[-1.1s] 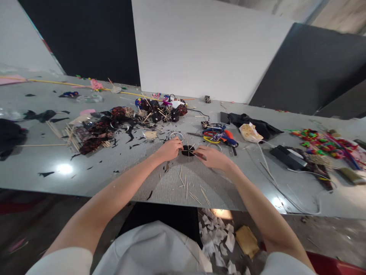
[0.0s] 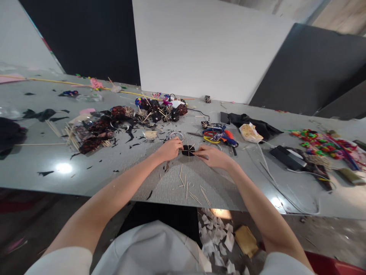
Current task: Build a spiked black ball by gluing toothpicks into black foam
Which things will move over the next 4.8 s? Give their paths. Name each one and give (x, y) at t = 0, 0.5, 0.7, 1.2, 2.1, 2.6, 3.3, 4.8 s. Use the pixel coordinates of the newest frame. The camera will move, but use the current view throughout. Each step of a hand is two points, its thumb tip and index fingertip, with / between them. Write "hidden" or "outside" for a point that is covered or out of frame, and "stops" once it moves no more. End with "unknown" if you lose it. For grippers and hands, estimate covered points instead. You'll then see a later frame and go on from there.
blue hot glue gun: (222, 137) (222, 137) (222, 137) (219, 136) (224, 127) (203, 139) stops
right hand: (199, 157)/(191, 156) (198, 157)/(191, 156) (199, 156)/(192, 154) (219, 140)/(227, 134) (225, 134)/(231, 131) (206, 146)/(205, 139) stops

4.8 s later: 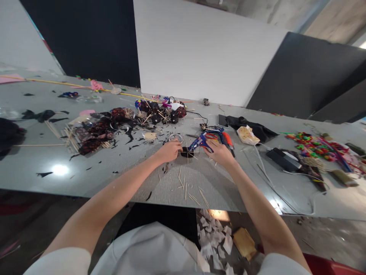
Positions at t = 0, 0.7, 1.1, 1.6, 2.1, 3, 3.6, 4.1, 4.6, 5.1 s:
blue hot glue gun: (201, 141) (200, 141) (200, 142) (199, 143) (198, 143) (233, 134) (255, 129) (217, 134) (225, 133) (230, 132)
left hand: (177, 150)/(183, 153) (176, 150)/(183, 153) (177, 149)/(183, 153) (176, 150)/(183, 153) (177, 149)/(183, 153) (177, 150)/(183, 153) (177, 150)/(183, 153) (177, 150)/(183, 153) (179, 150)/(189, 146) (186, 158)/(199, 146)

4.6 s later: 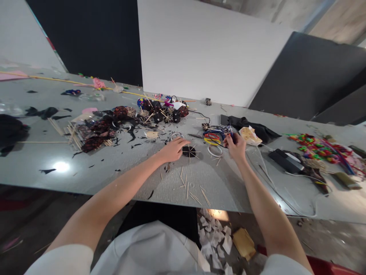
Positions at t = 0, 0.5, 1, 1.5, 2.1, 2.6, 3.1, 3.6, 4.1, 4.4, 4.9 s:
blue hot glue gun: (228, 133) (233, 132) (234, 132) (224, 134) (217, 138) (221, 139) stops
wooden toothpick: (182, 171) (182, 171) (182, 171) (182, 171) (182, 171) (182, 173) (183, 166) (183, 159) (184, 152) stops
left hand: (181, 149)/(191, 145) (188, 158)/(201, 145) (185, 145)/(190, 147) (147, 123)/(144, 121) (165, 133)/(168, 129) (169, 137)/(175, 134) (192, 152)/(192, 151) (191, 151)/(192, 153) (187, 152)/(187, 155) (185, 154)/(187, 157) (185, 154)/(185, 158)
right hand: (227, 135)/(227, 138) (231, 134)/(230, 136) (233, 133)/(231, 136) (224, 139)/(226, 138) (216, 141)/(220, 138) (183, 171)/(185, 172) (197, 151)/(193, 151) (196, 151)/(192, 150) (200, 147)/(197, 142) (200, 147)/(197, 143) (200, 148)/(196, 145)

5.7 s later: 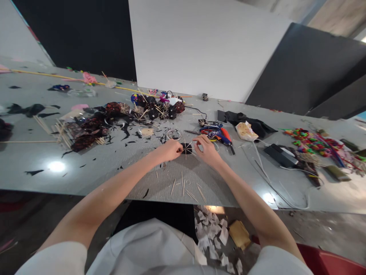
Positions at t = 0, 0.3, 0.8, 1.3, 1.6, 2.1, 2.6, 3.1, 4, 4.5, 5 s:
left hand: (180, 152)/(182, 155) (180, 153)/(185, 152) (184, 157)/(183, 151) (179, 156)/(181, 149) (179, 158)/(182, 150) (182, 156)/(186, 149) (181, 155)/(185, 151) (181, 155)/(185, 152) (183, 153)/(186, 150) (180, 141)/(181, 142) (179, 140)/(179, 142)
right hand: (196, 145)/(192, 142) (196, 145)/(192, 142) (196, 145)/(192, 142) (195, 145)/(192, 142) (195, 145)/(191, 142) (195, 145)/(191, 143) (194, 146)/(190, 144) (194, 146)/(190, 144) (194, 147)/(190, 145) (219, 138)/(225, 137) (217, 136)/(224, 133)

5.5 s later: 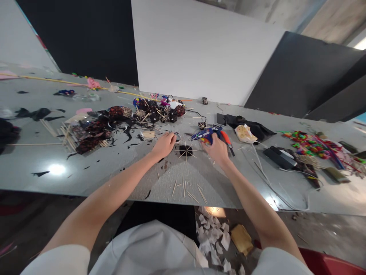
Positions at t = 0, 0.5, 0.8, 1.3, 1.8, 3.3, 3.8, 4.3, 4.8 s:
blue hot glue gun: (206, 134) (200, 138) (199, 139) (199, 139) (199, 139) (198, 139) stops
right hand: (202, 142)/(208, 138) (202, 145)/(202, 139) (202, 145)/(201, 140) (202, 145)/(201, 141) (202, 145)/(201, 141) (203, 145)/(200, 141) (202, 145)/(199, 139) stops

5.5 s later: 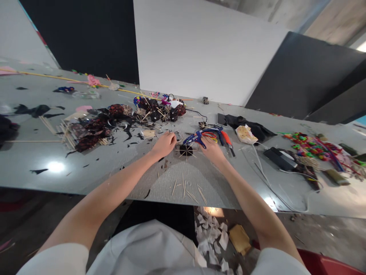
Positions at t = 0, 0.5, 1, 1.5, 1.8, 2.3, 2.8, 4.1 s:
blue hot glue gun: (195, 137) (197, 135) (202, 133) (201, 134) (201, 134) (214, 131) (212, 133) (211, 133)
wooden toothpick: (182, 180) (182, 180) (182, 180) (182, 180) (182, 180) (182, 180) (182, 180) (179, 143)
left hand: (175, 138)/(174, 143) (175, 139)/(174, 143) (179, 138)/(179, 138) (181, 140)/(181, 140) (177, 137)/(177, 139) (154, 125)/(156, 125) (189, 163)/(189, 163) (175, 140)/(178, 141)
right hand: (200, 144)/(196, 136) (201, 142)/(199, 136) (204, 140)/(204, 135) (202, 141)/(203, 137) (203, 141)/(203, 138) (214, 136)/(217, 137) (210, 138)/(214, 139) (209, 139)/(212, 140)

